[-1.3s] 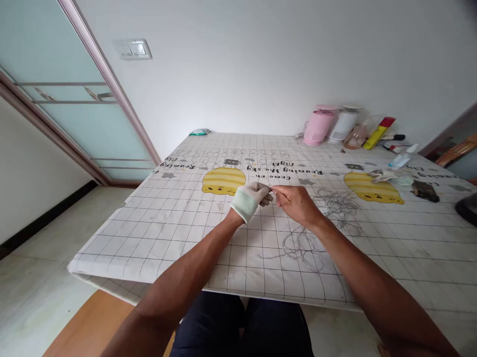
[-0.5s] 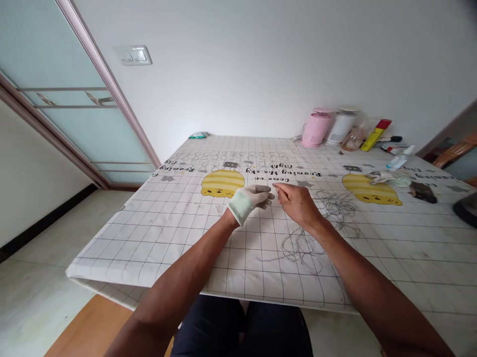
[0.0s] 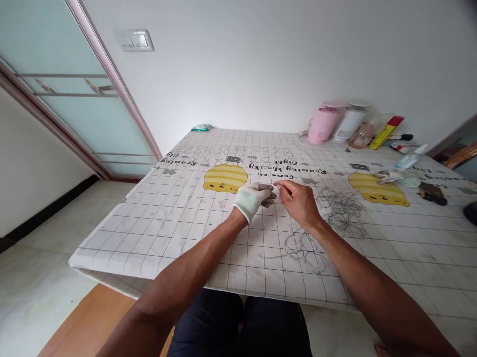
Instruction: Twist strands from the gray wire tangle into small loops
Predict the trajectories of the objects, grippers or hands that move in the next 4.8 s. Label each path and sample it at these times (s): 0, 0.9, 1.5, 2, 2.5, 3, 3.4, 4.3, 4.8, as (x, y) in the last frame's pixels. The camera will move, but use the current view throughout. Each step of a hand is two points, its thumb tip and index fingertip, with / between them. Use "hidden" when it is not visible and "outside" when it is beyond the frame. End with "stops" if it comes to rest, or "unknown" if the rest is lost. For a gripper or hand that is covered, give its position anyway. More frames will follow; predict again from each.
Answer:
thin gray wire strand: (274, 187) (275, 189) (274, 186) (279, 189) (282, 186) (280, 186) (283, 184) (286, 184) (311, 170)
left hand: (273, 192)/(275, 190) (279, 187)/(279, 191) (275, 187)/(275, 189) (276, 198)/(279, 204) (275, 199)/(281, 199) (270, 194)/(276, 194) (280, 204)/(278, 188) (282, 198)/(271, 178) (276, 191)/(269, 181)
right hand: (280, 186)/(272, 189) (279, 187)/(271, 191) (281, 182)/(275, 190) (281, 180)/(279, 190) (285, 178)/(280, 182) (286, 180)/(280, 183) (288, 178)/(281, 179) (291, 176)/(287, 180) (315, 160)/(316, 163)

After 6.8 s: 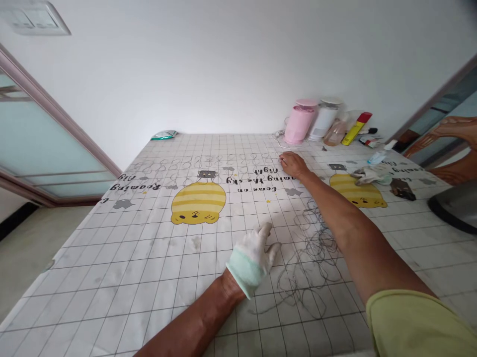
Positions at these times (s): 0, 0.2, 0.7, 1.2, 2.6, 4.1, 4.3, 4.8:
thin gray wire strand: hidden hidden hidden (294, 242) (289, 269) (259, 229) (261, 232) (264, 237)
left hand: (275, 245)/(273, 224) (275, 243)/(272, 222) (250, 220)/(250, 209) (244, 215)/(244, 205) (243, 216)/(245, 207) (259, 226)/(263, 234) (259, 225)/(263, 234) (260, 230)/(263, 236)
right hand: (282, 162)/(278, 161) (292, 159)/(287, 158) (309, 186)/(306, 188) (295, 227)/(310, 235) (283, 254)/(290, 260) (277, 218)/(263, 224) (286, 217)/(273, 221) (288, 220)/(276, 226)

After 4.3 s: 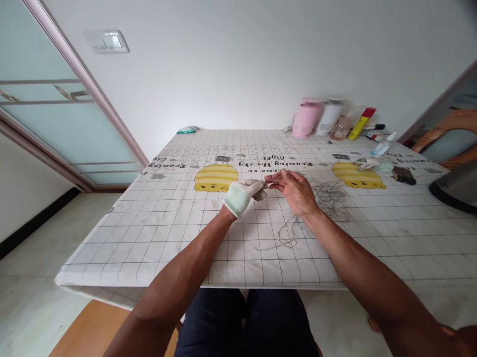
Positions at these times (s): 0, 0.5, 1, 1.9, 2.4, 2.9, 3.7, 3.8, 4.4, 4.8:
thin gray wire strand: (266, 185) (268, 189) (268, 186) (268, 188) (275, 189) (275, 186) (270, 187) (271, 187) (278, 210) (275, 207)
left hand: (265, 182)/(268, 190) (266, 186)/(268, 192) (265, 180)/(270, 186) (268, 192)/(263, 182) (269, 200)/(271, 194) (274, 191)/(269, 182) (269, 183)/(266, 186) (270, 185)/(266, 189) (277, 212)/(274, 212) (273, 209)/(270, 211)
right hand: (285, 169)/(275, 177) (287, 171)/(278, 180) (288, 171)/(278, 179) (285, 172)/(277, 178) (292, 171)/(285, 180) (298, 165)/(287, 174) (291, 172)/(280, 183) (293, 176)/(282, 186) (290, 194)/(290, 210) (284, 195)/(289, 208)

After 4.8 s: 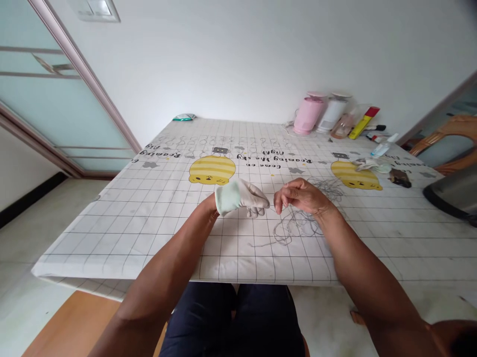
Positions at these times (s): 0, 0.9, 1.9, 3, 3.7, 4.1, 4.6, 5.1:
thin gray wire strand: (272, 203) (272, 180) (267, 184) (263, 179) (264, 179) (264, 179) (266, 183) (265, 179)
left hand: (270, 205)/(267, 207) (265, 173)/(265, 174) (264, 183)/(265, 182) (260, 181)/(264, 183) (263, 183)/(268, 184) (263, 179)/(265, 180) (269, 183)/(271, 186) (267, 178)/(266, 184)
right hand: (282, 191)/(287, 205) (286, 165)/(279, 177) (263, 184)/(265, 187) (268, 178)/(261, 176) (271, 179)/(261, 177) (269, 178)/(262, 178) (270, 183)/(265, 191) (270, 180)/(263, 178)

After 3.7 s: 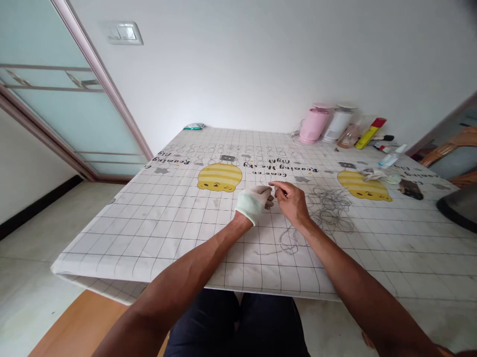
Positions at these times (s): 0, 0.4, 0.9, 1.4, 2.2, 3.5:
thin gray wire strand: (271, 187) (271, 187) (273, 191) (272, 188) (273, 189) (297, 177)
left hand: (270, 191)/(274, 193) (270, 188)/(271, 189) (276, 192)/(278, 195) (274, 187)/(273, 193) (271, 182)/(273, 189) (262, 183)/(266, 191)
right hand: (278, 188)/(268, 186) (276, 187)/(269, 187) (277, 192)/(272, 199) (277, 190)/(270, 187) (271, 190)/(277, 203) (295, 172)/(300, 180)

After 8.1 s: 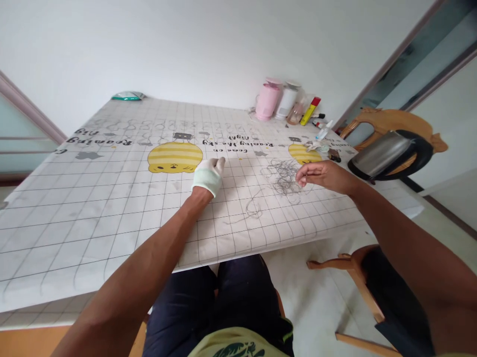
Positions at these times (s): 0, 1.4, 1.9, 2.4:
right hand: (300, 181)/(298, 181) (295, 177)/(296, 180) (296, 170)/(301, 172) (299, 177)/(300, 175)

